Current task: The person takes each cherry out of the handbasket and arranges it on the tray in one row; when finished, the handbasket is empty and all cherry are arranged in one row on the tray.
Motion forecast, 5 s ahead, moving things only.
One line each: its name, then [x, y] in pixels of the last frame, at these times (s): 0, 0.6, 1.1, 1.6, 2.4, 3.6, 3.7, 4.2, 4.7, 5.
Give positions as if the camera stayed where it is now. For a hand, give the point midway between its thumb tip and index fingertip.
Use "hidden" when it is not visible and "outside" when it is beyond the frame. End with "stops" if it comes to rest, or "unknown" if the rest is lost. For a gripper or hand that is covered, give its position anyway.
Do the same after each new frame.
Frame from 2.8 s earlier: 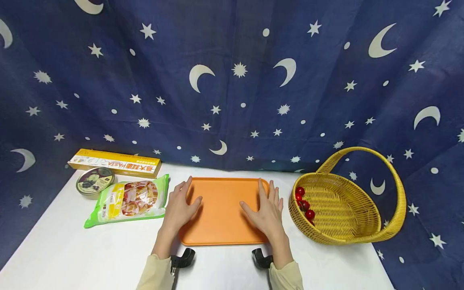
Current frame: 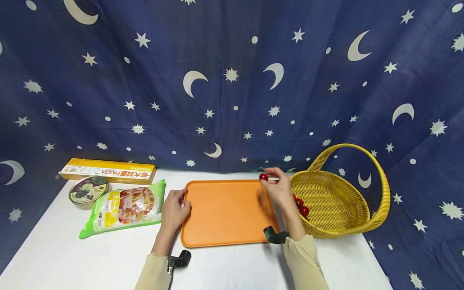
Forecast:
dark red cherry: [263, 177] [205, 196] [202, 196] stops
right hand: [264, 177] [205, 198] [203, 197] [203, 197] [213, 195] [277, 181] [283, 181] [303, 186] [313, 196] [312, 201]

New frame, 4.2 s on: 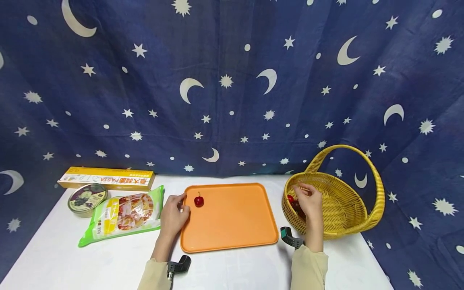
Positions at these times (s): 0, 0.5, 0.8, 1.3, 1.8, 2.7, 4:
dark red cherry: [303, 213] [303, 213] [303, 213] [303, 213] [302, 213] [306, 210] [291, 185]
right hand: [300, 187] [310, 197] [310, 202] [310, 205] [305, 211] [310, 205] [292, 186]

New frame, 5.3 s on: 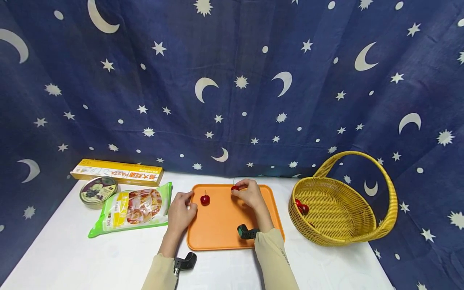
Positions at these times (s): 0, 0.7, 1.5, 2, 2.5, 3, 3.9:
dark red cherry: [235, 189] [216, 198] stops
right hand: [235, 191] [215, 199] [234, 189] [269, 182] [304, 181] [312, 202] [313, 206]

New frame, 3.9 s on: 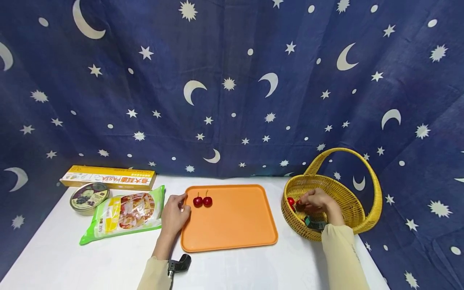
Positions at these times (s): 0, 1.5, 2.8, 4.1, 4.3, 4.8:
dark red cherry: [299, 207] [232, 189] [217, 201] stops
right hand: [304, 203] [233, 189] [218, 198] [282, 177] [295, 182] [298, 191]

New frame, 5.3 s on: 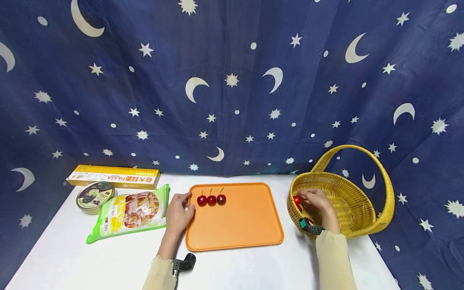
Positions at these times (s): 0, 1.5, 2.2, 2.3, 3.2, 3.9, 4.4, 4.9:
bright red cherry: [297, 200] [299, 198] [311, 197] [311, 195] [284, 184] [249, 186] [238, 193] [231, 198]
right hand: [299, 194] [301, 196] [313, 195] [313, 195] [286, 181] [251, 186] [239, 192] [233, 197]

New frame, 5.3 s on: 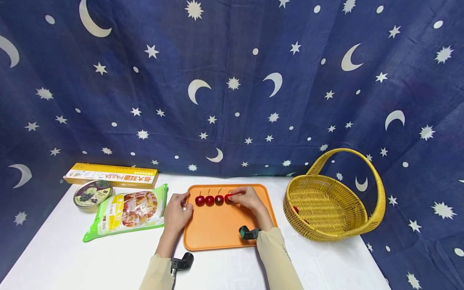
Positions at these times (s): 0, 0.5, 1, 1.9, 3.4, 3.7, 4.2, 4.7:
bright red cherry: [296, 209] [296, 209] [296, 209] [296, 209] [298, 193] [298, 185] [283, 179] [250, 187]
right hand: [231, 197] [252, 189] [290, 178] [301, 193] [301, 193] [302, 184] [287, 178] [253, 186]

